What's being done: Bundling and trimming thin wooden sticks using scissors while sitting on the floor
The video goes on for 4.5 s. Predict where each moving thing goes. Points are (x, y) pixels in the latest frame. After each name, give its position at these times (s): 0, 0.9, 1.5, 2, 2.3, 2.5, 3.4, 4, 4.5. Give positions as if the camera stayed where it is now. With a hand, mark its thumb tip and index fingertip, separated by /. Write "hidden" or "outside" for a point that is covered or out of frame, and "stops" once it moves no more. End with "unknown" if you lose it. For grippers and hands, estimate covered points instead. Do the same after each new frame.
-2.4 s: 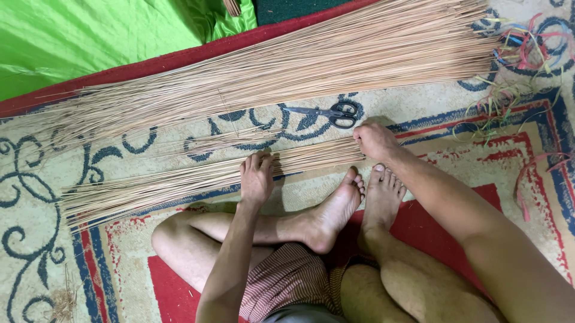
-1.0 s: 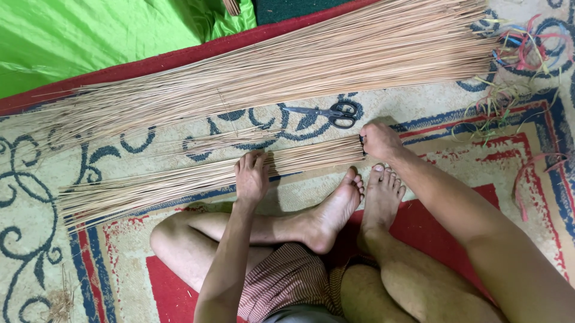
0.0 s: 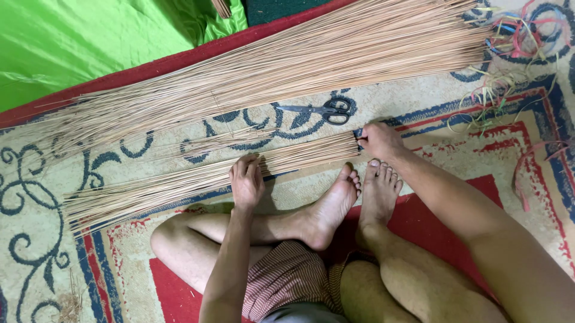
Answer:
long thin wooden stick: hidden hidden hidden hidden hidden hidden (217, 115) (224, 124) (286, 140)
left hand: (258, 169)/(260, 162) (254, 166)/(255, 159) (238, 129)/(237, 127) (236, 149)/(234, 139) (217, 153)/(211, 145) (207, 143)/(201, 137) (197, 130)/(194, 131) (195, 137)/(194, 138) (278, 151)/(280, 149)
right hand: (359, 143)/(362, 140) (362, 130)/(367, 128) (290, 121)/(293, 116) (244, 149)/(244, 148) (247, 143)/(247, 139) (246, 128)/(246, 125) (241, 119)/(240, 115) (260, 121)/(261, 122) (301, 143)/(301, 143)

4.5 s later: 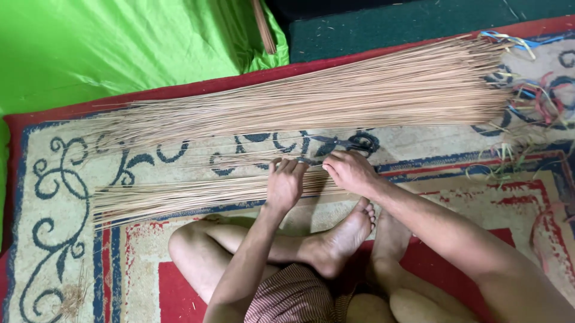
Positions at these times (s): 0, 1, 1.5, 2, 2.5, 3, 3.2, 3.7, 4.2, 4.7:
long thin wooden stick: (313, 161) (330, 170) (285, 175) (263, 179) hidden hidden hidden hidden (267, 176) (266, 183)
left hand: (304, 171)/(306, 169) (313, 176)/(316, 175) (313, 180)/(313, 178) (303, 177)/(303, 177) (308, 179)/(307, 179) (307, 186)/(305, 184) (307, 186)/(305, 185) (305, 185)/(302, 183) (309, 165)/(310, 165) (312, 166)/(315, 169)
right hand: (327, 167)/(326, 166) (350, 174)/(350, 171) (355, 173)/(357, 173) (373, 171)/(374, 171) (376, 174)/(378, 176) (373, 181)/(376, 180) (373, 183)/(376, 179) (373, 180)/(377, 177) (383, 146)/(385, 138) (379, 138)/(387, 129)

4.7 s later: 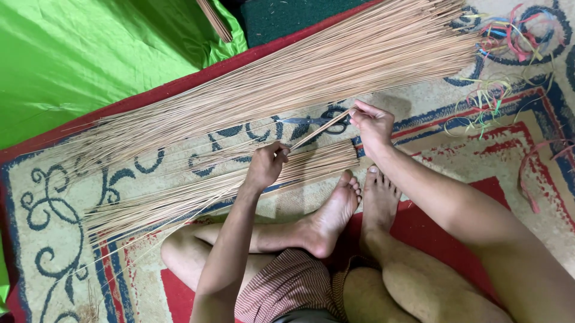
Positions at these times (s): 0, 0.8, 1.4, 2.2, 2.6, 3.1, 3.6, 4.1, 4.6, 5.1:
long thin wooden stick: (243, 179) (248, 172) (289, 159) (297, 157) (314, 155) (380, 153) (416, 148) (413, 155) (376, 165) (365, 185)
left hand: (286, 153)/(289, 155) (299, 160)/(300, 162) (283, 167)/(282, 167) (282, 167)/(281, 171) (297, 166)/(296, 167) (303, 169)/(305, 170) (304, 167)/(306, 165) (279, 166)/(281, 168) (290, 170)/(283, 163) (262, 160)/(262, 146)
right hand: (348, 112)/(355, 100) (328, 143)/(322, 136) (348, 152)/(347, 153) (351, 153)/(348, 153) (334, 158)/(335, 156) (325, 166)/(325, 165) (323, 165)/(323, 164) (330, 160)/(333, 163) (321, 159)/(319, 163) (309, 170)/(306, 175)

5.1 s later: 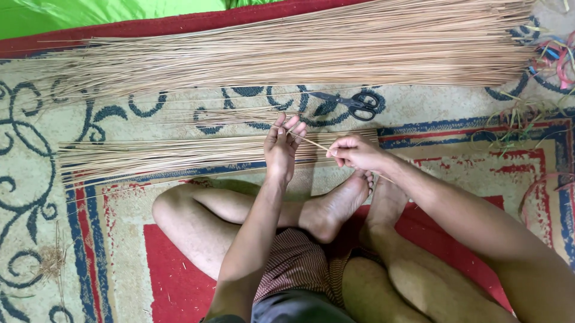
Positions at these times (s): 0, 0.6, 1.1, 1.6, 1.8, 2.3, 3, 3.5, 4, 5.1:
black-handled scissors: (347, 102) (346, 100) (343, 111) (326, 120) (319, 122) (317, 127) (317, 129) (325, 117) (342, 108) (345, 107)
long thin wooden stick: (388, 179) (375, 185) (374, 187) (386, 195) (387, 195) (387, 197) (388, 196) (385, 194) (386, 192) (430, 145)
left hand: (281, 130)/(285, 115) (277, 144)/(281, 135) (273, 140)/(276, 130) (283, 138)/(287, 128) (291, 140)/(298, 133) (293, 143)/(301, 136) (296, 146)/(303, 139) (299, 151)/(304, 144) (292, 145)/(296, 138) (317, 144)/(320, 136)
right hand: (333, 152)/(329, 157) (361, 110)/(362, 101) (359, 127)/(366, 128) (330, 141)/(350, 126) (335, 136)/(344, 120) (335, 136)/(343, 117) (333, 138)/(338, 120) (345, 130)/(351, 121) (362, 117)/(360, 110) (328, 142)/(328, 146)

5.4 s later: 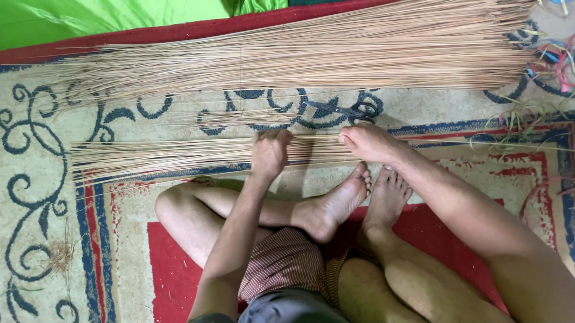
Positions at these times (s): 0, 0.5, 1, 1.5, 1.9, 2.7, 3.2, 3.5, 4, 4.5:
long thin wooden stick: (422, 140) (413, 138) (348, 133) (328, 139) (314, 140) (256, 141) hidden hidden hidden hidden
left hand: (288, 139)/(291, 139) (322, 148)/(321, 142) (280, 139)/(278, 141) (309, 144)/(306, 145) (303, 145)/(300, 145) (298, 143)/(296, 144) (297, 146)/(296, 145) (295, 147)/(292, 143) (294, 151)/(291, 142) (294, 172)/(296, 137)
right hand: (346, 141)/(347, 146) (338, 144)/(336, 147) (367, 136)/(367, 137) (347, 143)/(348, 143) (356, 141)/(357, 140) (381, 138)/(378, 142) (376, 139)/(374, 137) (374, 140)/(372, 136) (375, 142)/(374, 136) (371, 164)/(369, 134)

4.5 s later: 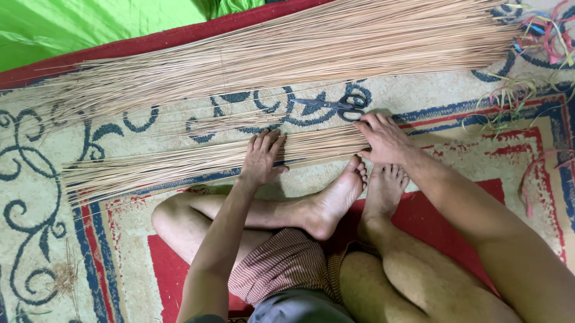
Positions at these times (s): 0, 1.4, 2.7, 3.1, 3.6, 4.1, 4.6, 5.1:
long thin wooden stick: hidden hidden hidden hidden (239, 104) (244, 114) (279, 135) (297, 133)
left hand: (286, 171)/(284, 136) (281, 167)/(277, 141) (196, 118)/(190, 113) (214, 122)/(210, 117) (215, 123)/(210, 116) (224, 128)/(220, 120) (273, 143)/(275, 133) (247, 144)/(249, 143)
right hand: (362, 156)/(357, 126) (352, 142)/(356, 118) (246, 114)/(241, 115) (259, 121)/(258, 115) (279, 101)/(275, 97) (276, 111)/(278, 108) (289, 134)/(289, 135) (343, 127)/(346, 128)

